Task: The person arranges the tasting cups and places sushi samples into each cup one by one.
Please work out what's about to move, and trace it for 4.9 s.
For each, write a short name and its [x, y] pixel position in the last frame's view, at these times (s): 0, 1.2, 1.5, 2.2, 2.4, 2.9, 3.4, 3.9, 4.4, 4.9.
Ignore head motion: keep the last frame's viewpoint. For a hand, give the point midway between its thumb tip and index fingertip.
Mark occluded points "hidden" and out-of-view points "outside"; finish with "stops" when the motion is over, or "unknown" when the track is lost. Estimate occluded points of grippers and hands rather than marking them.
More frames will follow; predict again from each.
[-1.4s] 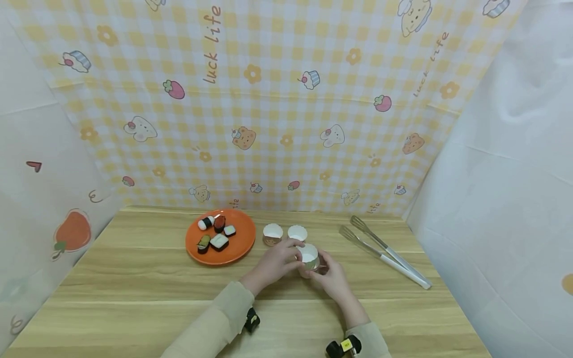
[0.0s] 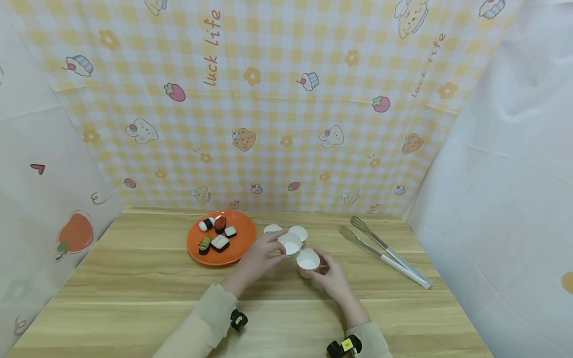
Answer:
green paper tasting cup: [290, 246] [272, 251] [272, 252] [272, 257] [272, 259] [273, 259] [272, 260] [273, 260] [273, 260] hidden
left hand: [282, 259] [265, 263] [264, 264] [264, 269] [264, 270] [265, 271] [267, 268] [275, 260] [283, 258] [290, 258]

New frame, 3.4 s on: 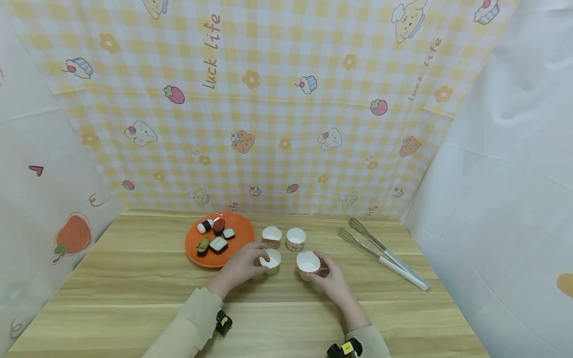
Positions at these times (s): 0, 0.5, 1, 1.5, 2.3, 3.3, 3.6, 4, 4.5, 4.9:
left hand: [266, 269] [274, 262] [281, 260] [289, 260] [295, 262] [293, 267] stops

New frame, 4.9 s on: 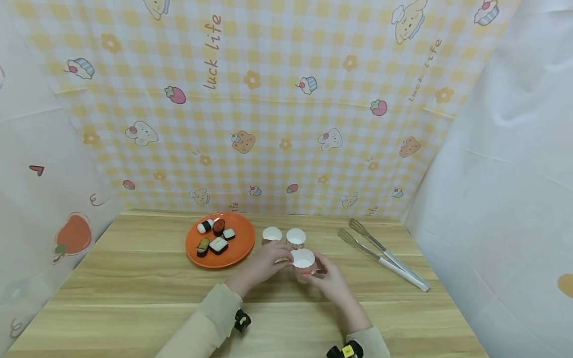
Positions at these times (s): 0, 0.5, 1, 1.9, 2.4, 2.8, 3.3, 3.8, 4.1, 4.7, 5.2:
pink paper tasting cup: [304, 262] [302, 256] [298, 252] [295, 253] [297, 258] [297, 260] stops
pale patterned paper tasting cup: [307, 272] [309, 270] [310, 267] [318, 261] [322, 261] stops
right hand: [303, 265] [305, 264] [308, 265] [318, 261] [321, 259] stops

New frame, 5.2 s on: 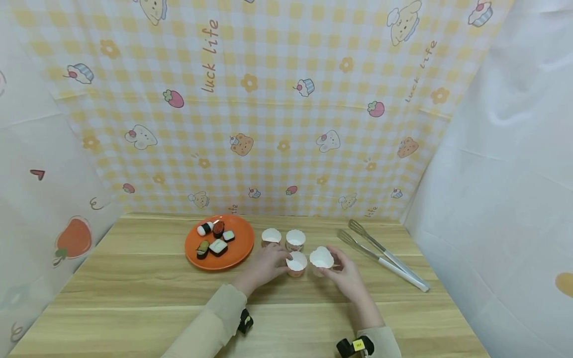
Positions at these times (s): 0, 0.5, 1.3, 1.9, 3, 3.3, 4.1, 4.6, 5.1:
pale patterned paper tasting cup: [321, 261] [321, 260] [319, 259] [317, 259] [313, 261] [313, 262] [309, 264] [303, 266] [296, 269]
left hand: [288, 267] [289, 263] [296, 260] [303, 265] [302, 273] [301, 273] [298, 274] [293, 276] [285, 280]
right hand: [321, 259] [319, 258] [317, 258] [317, 259] [311, 261] [312, 261] [310, 262] [324, 260] [344, 254]

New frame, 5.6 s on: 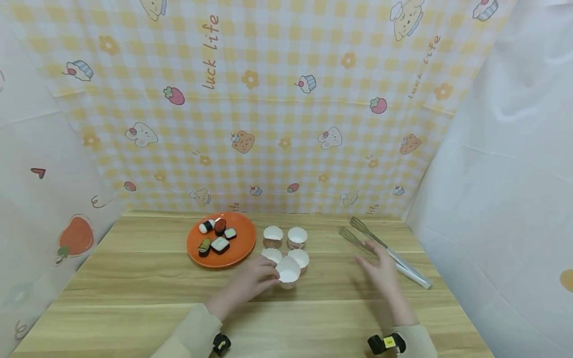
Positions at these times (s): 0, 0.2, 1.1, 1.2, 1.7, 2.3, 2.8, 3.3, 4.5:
pale patterned paper tasting cup: [287, 272] [283, 275] [274, 287] stops
left hand: [276, 283] [272, 286] [262, 297] [261, 298] [261, 299] [262, 297] [260, 287] [245, 277] [202, 248]
right hand: [358, 251] [364, 250] [379, 251] [380, 251] [381, 252] [382, 255] [383, 256] [384, 257] [385, 263]

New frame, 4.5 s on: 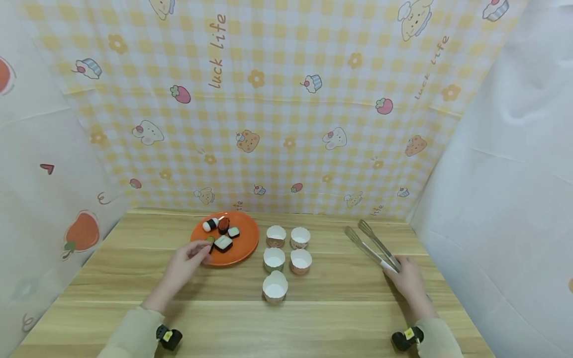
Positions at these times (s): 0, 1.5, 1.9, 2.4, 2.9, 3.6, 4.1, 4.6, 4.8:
metal tongs: [387, 259] [386, 257] [384, 255] [382, 254] [378, 255] [368, 249] [359, 247] [351, 248] [349, 247]
left hand: [206, 246] [184, 254] [188, 254] [193, 254] stops
right hand: [388, 265] [389, 263] [386, 261] [386, 262] [383, 263] [373, 258] [364, 256] [355, 256] [352, 255]

